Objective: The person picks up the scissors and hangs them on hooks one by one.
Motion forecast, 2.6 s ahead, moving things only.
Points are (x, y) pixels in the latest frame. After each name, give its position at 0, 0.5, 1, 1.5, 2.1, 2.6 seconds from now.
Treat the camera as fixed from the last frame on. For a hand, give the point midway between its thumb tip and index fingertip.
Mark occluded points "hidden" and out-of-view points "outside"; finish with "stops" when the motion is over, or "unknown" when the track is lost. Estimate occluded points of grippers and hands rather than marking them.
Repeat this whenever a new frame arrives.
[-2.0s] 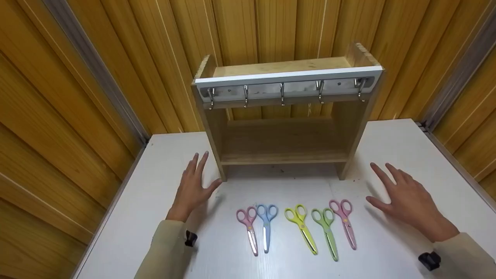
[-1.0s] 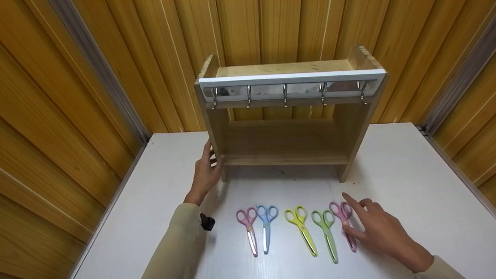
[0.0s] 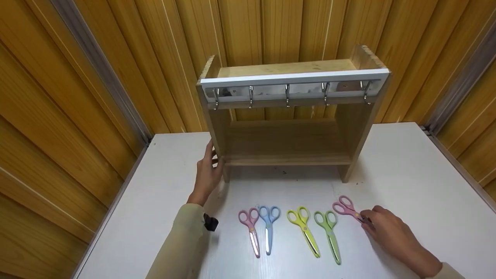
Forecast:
pink scissors with pink blade cover: (356, 215) (356, 214) (363, 210) (367, 184) (369, 163) (366, 145)
right hand: (365, 226) (366, 225) (373, 220) (379, 196) (377, 174) (375, 156)

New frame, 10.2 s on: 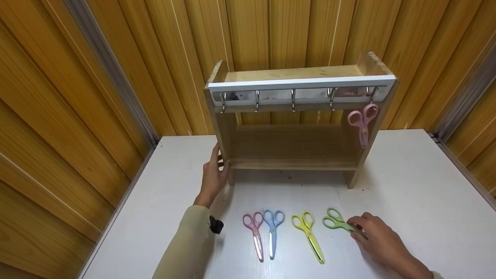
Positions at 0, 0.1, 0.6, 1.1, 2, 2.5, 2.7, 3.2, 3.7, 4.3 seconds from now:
green scissors: (346, 226) (346, 226) (346, 226) (347, 227) (348, 191) (345, 160) (342, 152) (335, 136) (328, 130) (323, 130)
right hand: (354, 233) (354, 234) (354, 234) (356, 236) (358, 199) (356, 168) (353, 160) (342, 147) (333, 140) (327, 138)

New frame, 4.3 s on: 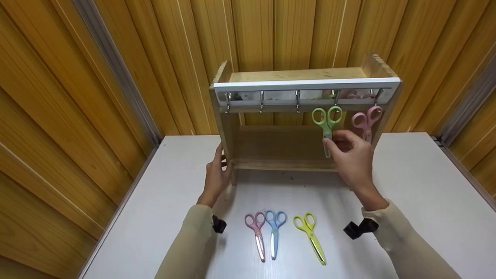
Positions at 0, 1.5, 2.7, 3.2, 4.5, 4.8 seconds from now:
right hand: (331, 140) (331, 144) (331, 145) (331, 146) (327, 188) (321, 210)

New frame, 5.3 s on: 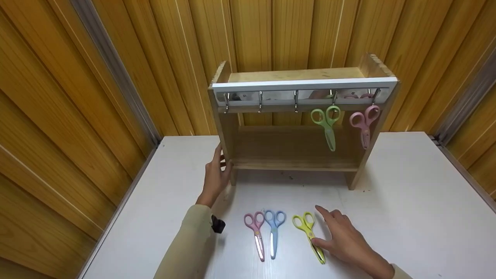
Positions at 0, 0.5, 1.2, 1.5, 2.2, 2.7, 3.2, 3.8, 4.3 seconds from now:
yellow scissors: (310, 233) (310, 234) (312, 233) (312, 233) (313, 235) (312, 236) (312, 236) (311, 220) (305, 196)
right hand: (317, 227) (321, 237) (327, 243) (327, 243) (328, 243) (328, 245) (328, 245) (330, 228) (324, 204)

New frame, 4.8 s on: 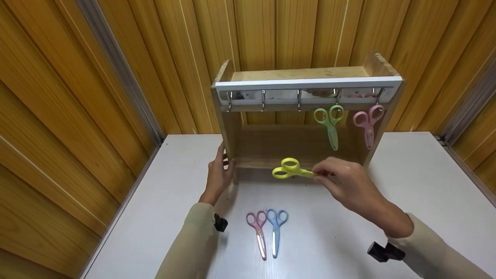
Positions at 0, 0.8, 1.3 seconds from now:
yellow scissors: (300, 172) (297, 141) (293, 132)
right hand: (318, 181) (309, 154) (301, 146)

